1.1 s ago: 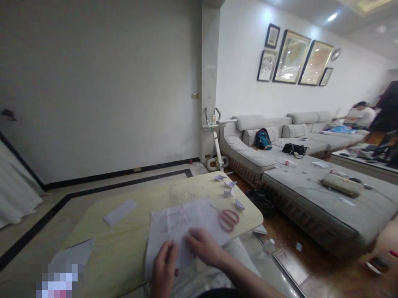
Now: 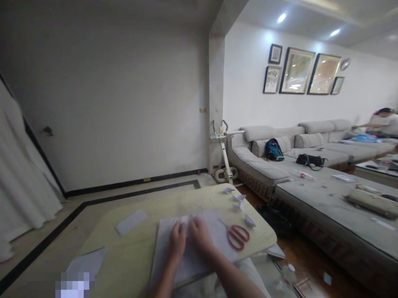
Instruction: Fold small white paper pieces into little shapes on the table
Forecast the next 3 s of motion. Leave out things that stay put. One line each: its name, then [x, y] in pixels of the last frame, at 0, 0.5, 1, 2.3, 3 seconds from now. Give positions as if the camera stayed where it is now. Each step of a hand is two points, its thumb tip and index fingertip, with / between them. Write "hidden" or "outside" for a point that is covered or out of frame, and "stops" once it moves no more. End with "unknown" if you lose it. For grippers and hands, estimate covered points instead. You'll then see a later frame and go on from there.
small white folded paper piece: [186, 226] [188, 227] [187, 228] [185, 202] [187, 203]
left hand: [186, 225]/[187, 228] [184, 225]/[186, 228] [184, 225]/[185, 228] [182, 200]/[182, 201] [186, 203]/[185, 203]
right hand: [193, 223]/[191, 230] [193, 225]/[192, 231] [193, 224]/[193, 231] [187, 199]/[187, 200] [191, 197]/[191, 201]

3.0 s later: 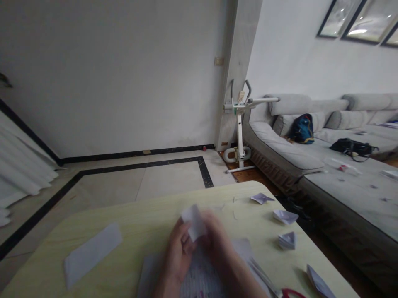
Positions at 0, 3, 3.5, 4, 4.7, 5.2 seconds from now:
small white folded paper piece: [194, 223] hidden hidden hidden outside outside
right hand: [202, 216]/[200, 220] outside outside outside outside outside

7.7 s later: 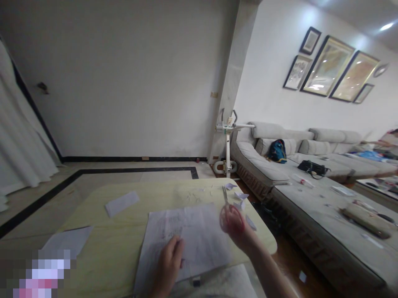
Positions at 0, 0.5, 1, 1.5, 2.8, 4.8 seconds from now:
red-handled scissors: [229, 212] [216, 201] [213, 194] [211, 193] [213, 189] [205, 182]
right hand: [228, 212]/[228, 216] [215, 201]/[219, 205] [211, 195]/[216, 196] [210, 194]/[214, 196] [212, 192]/[216, 190] [206, 181]/[206, 180]

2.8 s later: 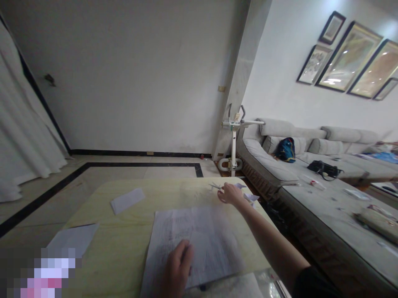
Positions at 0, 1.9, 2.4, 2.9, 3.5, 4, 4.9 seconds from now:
small white folded paper piece: [199, 249] hidden hidden hidden [195, 205] [193, 212] [194, 213]
red-handled scissors: [222, 190] [212, 181] [214, 182] stops
right hand: [220, 192]/[224, 190] [213, 180]/[213, 179] [213, 178]/[211, 177] [204, 211]/[201, 215] [201, 202]/[203, 209] [198, 205]/[198, 212] [197, 207]/[196, 213]

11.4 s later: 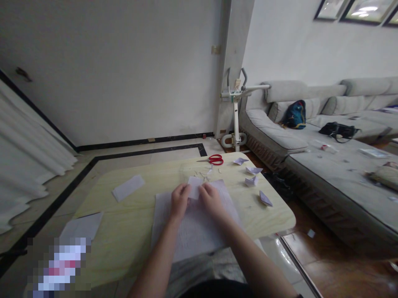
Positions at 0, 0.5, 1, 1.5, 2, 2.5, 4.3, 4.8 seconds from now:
flat white paper slip: [83, 228] [83, 228] [83, 228] [83, 228] [83, 228] [83, 228] [85, 225] [82, 220]
left hand: [192, 186]/[191, 190] [191, 186]/[192, 190] [187, 184]/[183, 175] [83, 245]/[41, 247] [93, 231]/[65, 231] [93, 229]/[66, 231] [103, 216]/[93, 214] unknown

